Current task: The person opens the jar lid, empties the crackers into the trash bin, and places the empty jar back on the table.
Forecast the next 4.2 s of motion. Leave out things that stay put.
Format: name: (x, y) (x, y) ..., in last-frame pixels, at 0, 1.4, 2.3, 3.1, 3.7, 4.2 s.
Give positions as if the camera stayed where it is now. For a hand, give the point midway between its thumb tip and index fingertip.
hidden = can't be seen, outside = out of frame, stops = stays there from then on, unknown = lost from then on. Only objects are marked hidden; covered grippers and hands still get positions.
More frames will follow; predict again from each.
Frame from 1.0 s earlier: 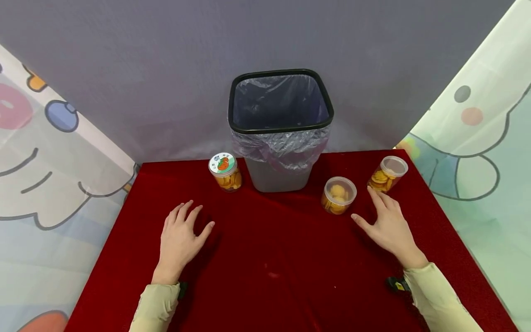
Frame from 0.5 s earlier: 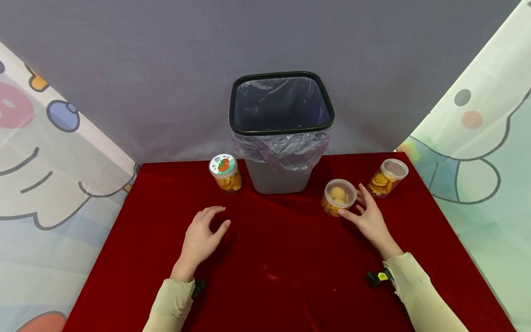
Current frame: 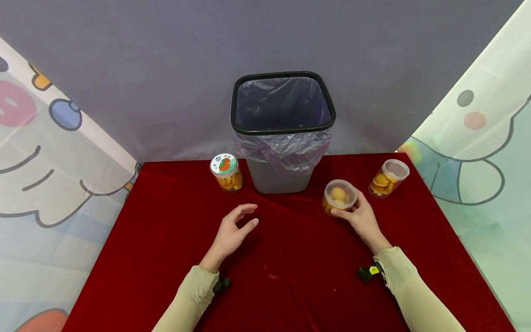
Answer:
clear plastic jar: (339, 200) (297, 233) stops
translucent round jar lid: (341, 194) (297, 229) stops
bunch of yellow swirl crackers: (337, 201) (296, 233) stops
left hand: (255, 216) (294, 233) (294, 233) (287, 230) (293, 232) (290, 233)
right hand: (342, 199) (298, 237) stops

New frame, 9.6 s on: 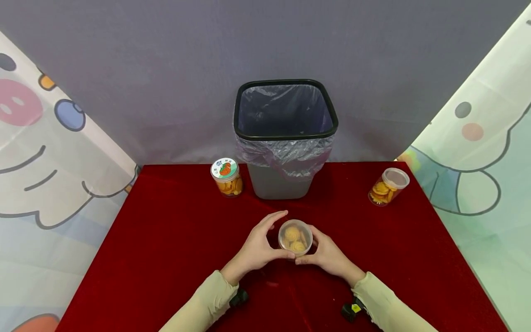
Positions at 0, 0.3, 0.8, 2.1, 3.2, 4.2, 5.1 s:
translucent round jar lid: (295, 236) (295, 236) (295, 237) (296, 236) (295, 236) (293, 233) (241, 216)
left hand: (292, 236) (289, 234) (294, 239) (294, 240) (295, 239) (296, 237) (240, 218)

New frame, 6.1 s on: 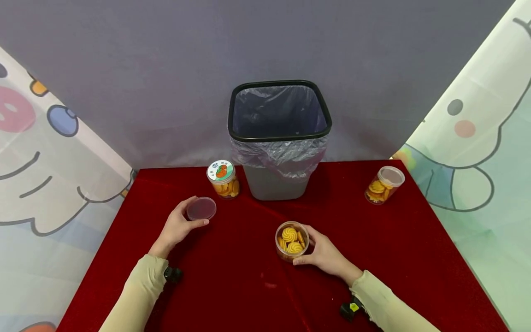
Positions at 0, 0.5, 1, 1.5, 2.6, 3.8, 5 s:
clear plastic jar: (292, 241) (292, 242) (292, 242) (292, 242) (292, 242) (297, 239) (361, 165)
bunch of yellow swirl crackers: (291, 242) (291, 242) (291, 242) (292, 242) (291, 242) (296, 239) (359, 168)
left hand: (197, 211) (197, 214) (196, 207) (204, 190) (234, 124) (241, 119) (241, 119)
right hand: (294, 246) (293, 246) (293, 247) (293, 247) (293, 247) (299, 242) (365, 166)

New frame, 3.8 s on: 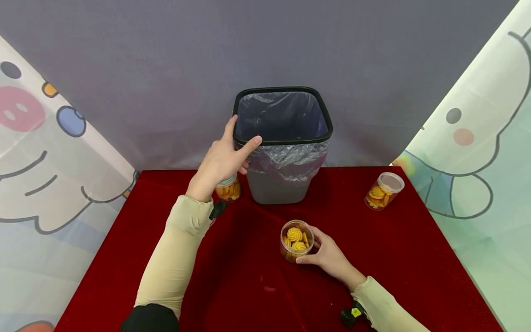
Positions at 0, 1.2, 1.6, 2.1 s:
clear plastic jar: (297, 242) (361, 169) (368, 136) (358, 106)
bunch of yellow swirl crackers: (296, 242) (359, 172) (368, 140) (362, 109)
right hand: (299, 245) (365, 170) (373, 135) (360, 103)

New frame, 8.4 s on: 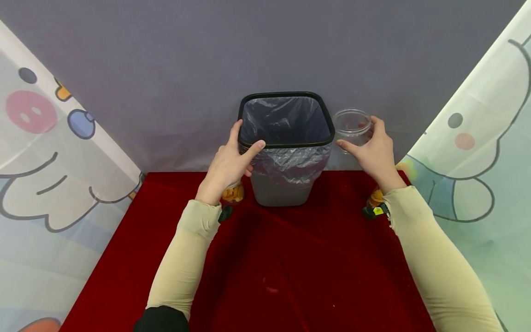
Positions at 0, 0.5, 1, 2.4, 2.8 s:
clear plastic jar: (352, 131) (345, 157) (338, 177) (332, 186) (332, 186)
right hand: (357, 126) (351, 156) (343, 177) (350, 187) (370, 195)

